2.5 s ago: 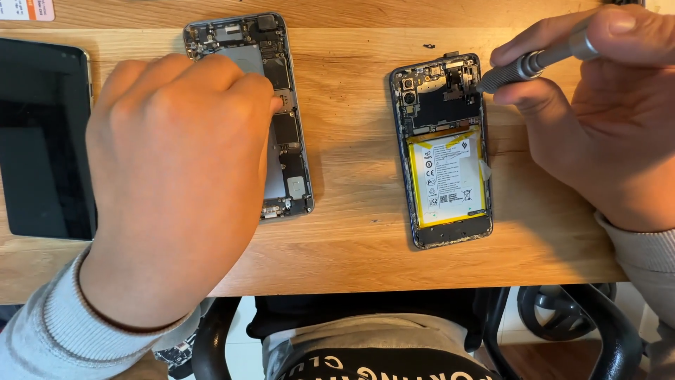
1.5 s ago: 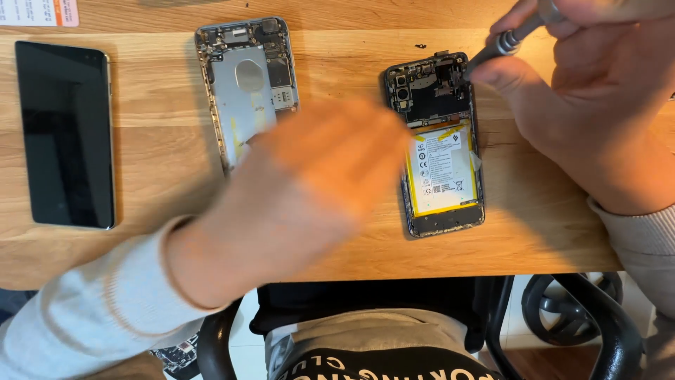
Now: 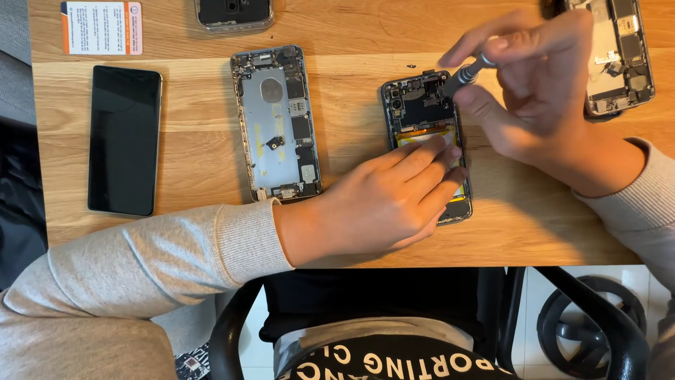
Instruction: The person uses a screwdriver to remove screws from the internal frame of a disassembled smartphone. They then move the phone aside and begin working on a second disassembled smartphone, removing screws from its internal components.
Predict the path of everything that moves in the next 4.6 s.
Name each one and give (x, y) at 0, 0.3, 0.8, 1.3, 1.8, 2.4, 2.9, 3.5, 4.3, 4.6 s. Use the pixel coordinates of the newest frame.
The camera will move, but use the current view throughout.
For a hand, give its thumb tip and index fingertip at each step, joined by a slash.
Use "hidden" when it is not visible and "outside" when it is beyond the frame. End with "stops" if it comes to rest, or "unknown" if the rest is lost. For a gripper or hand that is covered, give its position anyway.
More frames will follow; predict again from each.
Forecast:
silver precision screwdriver: (468, 73) (470, 74) (475, 64) (471, 68) (475, 65) (473, 70) (475, 71) (484, 68) (506, 45) (502, 33)
left hand: (442, 203)/(456, 173) (443, 204)/(453, 173) (443, 203)/(453, 175) (440, 204)/(454, 168) (441, 205)/(454, 170) (440, 206)/(453, 171) (440, 210)/(454, 170) (441, 208)/(452, 172) (358, 109)/(360, 136) (236, 134)/(252, 158)
right hand: (455, 90)/(501, 49) (453, 85)/(513, 48) (475, 68)/(523, 41) (452, 84)/(509, 46) (461, 81)/(523, 44) (462, 76)/(503, 46) (464, 70)/(509, 50) (471, 68)/(536, 45) (526, 34)/(596, 13) (534, 3)/(576, 20)

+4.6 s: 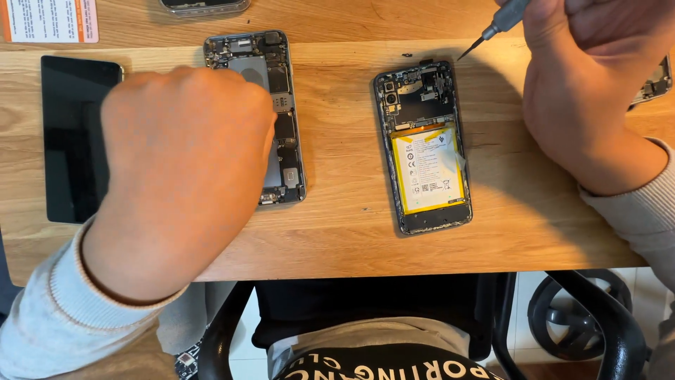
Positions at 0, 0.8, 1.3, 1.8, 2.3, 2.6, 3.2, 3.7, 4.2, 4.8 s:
silver precision screwdriver: (506, 18) (447, 22) (461, 28) (452, 41) (438, 39) (423, 39) (393, 42) (400, 39) (410, 43) (401, 51)
left hand: (211, 136)/(229, 162) (430, 223)/(410, 208) (422, 218)/(402, 208) (410, 210)/(400, 210) (410, 211)/(395, 219) (409, 207)/(394, 219) (409, 210)/(394, 217) (409, 213)/(400, 210) (410, 211)/(398, 215) (412, 205)/(388, 224)
right hand: outside/(592, 2) (441, 26)/outside (449, 32)/(496, 10) (433, 48)/(488, 13) (397, 66)/(445, 34) (386, 65)/(430, 39) (385, 65)/(416, 17) (408, 46)/outside (402, 58)/(451, 13) (393, 67)/(427, 14)

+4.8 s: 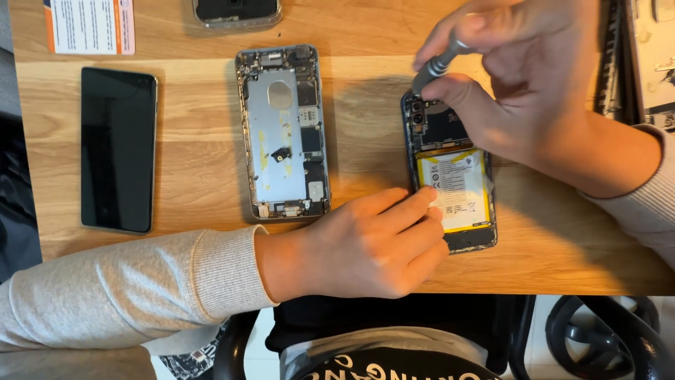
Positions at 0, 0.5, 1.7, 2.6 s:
silver precision screwdriver: (438, 65) (431, 82) (434, 73) (435, 78)
left hand: (444, 223)/(417, 240) (445, 236)/(412, 250) (444, 236)/(409, 251) (438, 224)/(406, 254)
right hand: (426, 80)/(471, 31) (410, 109)/(441, 65) (408, 105)/(456, 41) (423, 105)/(457, 58)

